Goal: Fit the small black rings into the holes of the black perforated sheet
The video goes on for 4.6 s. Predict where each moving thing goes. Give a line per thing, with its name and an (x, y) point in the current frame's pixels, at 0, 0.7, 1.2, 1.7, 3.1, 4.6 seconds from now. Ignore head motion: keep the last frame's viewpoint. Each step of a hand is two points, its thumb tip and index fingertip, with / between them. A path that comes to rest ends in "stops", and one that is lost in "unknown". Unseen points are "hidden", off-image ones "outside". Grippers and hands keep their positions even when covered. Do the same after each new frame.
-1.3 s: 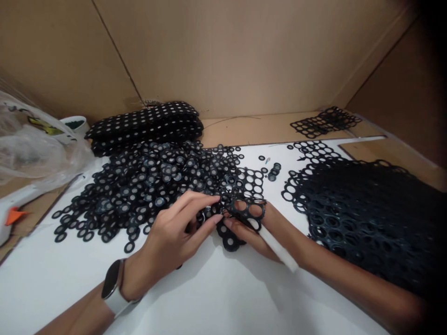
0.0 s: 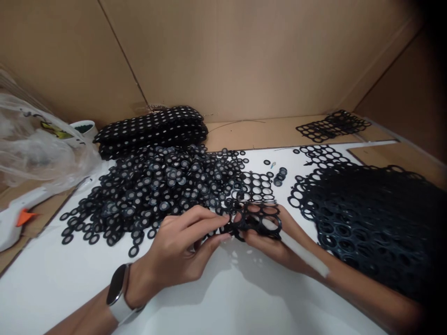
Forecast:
black perforated sheet: (248, 221) (242, 222) (240, 218) (241, 219) (241, 219) (238, 222)
white pen-like tool: (297, 248) (289, 248) (291, 247) (291, 245) (285, 251) (282, 255)
left hand: (220, 236)/(230, 221) (202, 215)/(218, 211) (207, 210)/(208, 200) (204, 209)/(208, 205) (216, 221)/(222, 203) (216, 221)/(225, 206)
right hand: (245, 229)/(251, 235) (237, 220)/(241, 230) (237, 222)/(241, 232) (236, 219)/(244, 232) (229, 234)/(235, 234) (230, 224)/(235, 236)

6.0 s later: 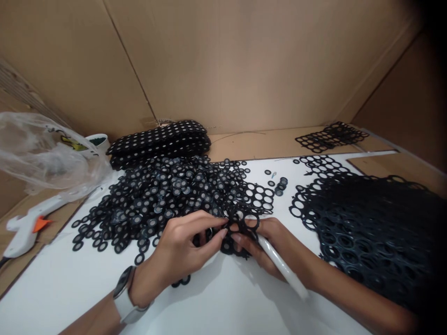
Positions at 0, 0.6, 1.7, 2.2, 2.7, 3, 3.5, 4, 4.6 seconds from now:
white pen-like tool: (281, 264) (282, 266) (281, 268) (285, 266) stops
left hand: (221, 234)/(228, 223) (221, 235)/(227, 224) (219, 238)/(228, 232) (222, 234)/(229, 228) (221, 232)/(230, 225) (221, 233)/(230, 223) (223, 232)/(230, 217) (221, 233)/(231, 217) (221, 235)/(230, 224)

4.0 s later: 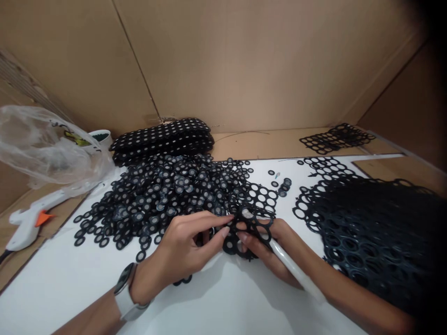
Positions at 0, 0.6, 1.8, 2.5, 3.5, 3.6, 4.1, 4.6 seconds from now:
black perforated sheet: (248, 232) (245, 233) (240, 239) (242, 242) stops
left hand: (225, 233)/(235, 217) (225, 234)/(234, 224) (224, 238)/(232, 238) (226, 244)/(235, 238) (225, 241)/(234, 242) (225, 241)/(233, 242) (223, 237)/(229, 243) (225, 243)/(231, 241)
right hand: (239, 231)/(240, 248) (240, 236)/(243, 254) (240, 248)/(244, 258) (242, 247)/(246, 261) (239, 248)/(248, 265) (239, 248)/(248, 265) (240, 253)/(247, 267) (243, 255)/(250, 264)

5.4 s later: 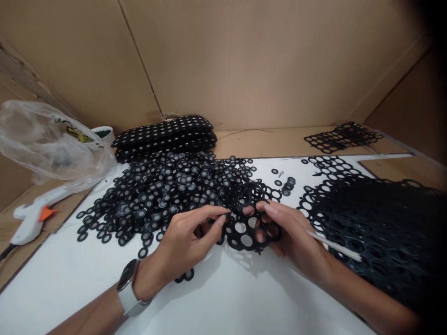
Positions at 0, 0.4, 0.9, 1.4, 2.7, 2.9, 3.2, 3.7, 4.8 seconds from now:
black perforated sheet: (251, 228) (252, 216) (252, 228) (249, 230) (246, 240) (247, 240) (247, 247) (254, 245) (255, 249)
white pen-like tool: (325, 242) (326, 234) (328, 232) (328, 237) (319, 288) (331, 313) (299, 290) (298, 232) (298, 232)
left hand: (222, 222)/(229, 213) (221, 220)/(228, 211) (223, 225)/(232, 215) (222, 222)/(229, 214) (223, 225)/(230, 216) (223, 226)/(230, 218) (225, 231)/(234, 222) (229, 236)/(237, 229) (230, 236)/(238, 229)
right hand: (264, 204)/(246, 212) (268, 203)/(248, 199) (270, 208)/(267, 206) (282, 210)/(280, 210) (274, 251)/(273, 250) (280, 261)/(279, 267) (260, 260)/(251, 258) (257, 215)/(251, 215) (256, 216)/(250, 220)

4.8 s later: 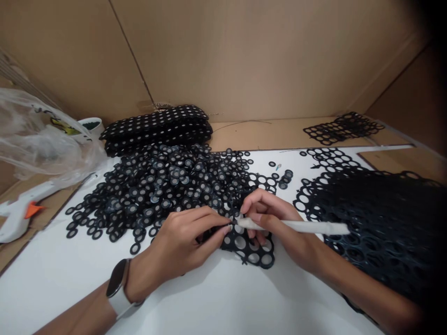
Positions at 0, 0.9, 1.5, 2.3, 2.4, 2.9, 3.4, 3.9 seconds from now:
right hand: (251, 210)/(245, 214) (250, 218)/(240, 229) (254, 222)/(247, 236) (250, 220)/(242, 233) (250, 220)/(242, 233) (248, 221)/(241, 236) stops

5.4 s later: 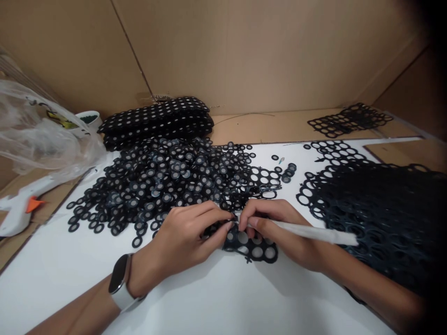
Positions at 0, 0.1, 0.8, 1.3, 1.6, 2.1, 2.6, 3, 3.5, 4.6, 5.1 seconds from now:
white pen-like tool: (299, 230) (299, 231) (301, 238) (302, 246) (300, 236) stops

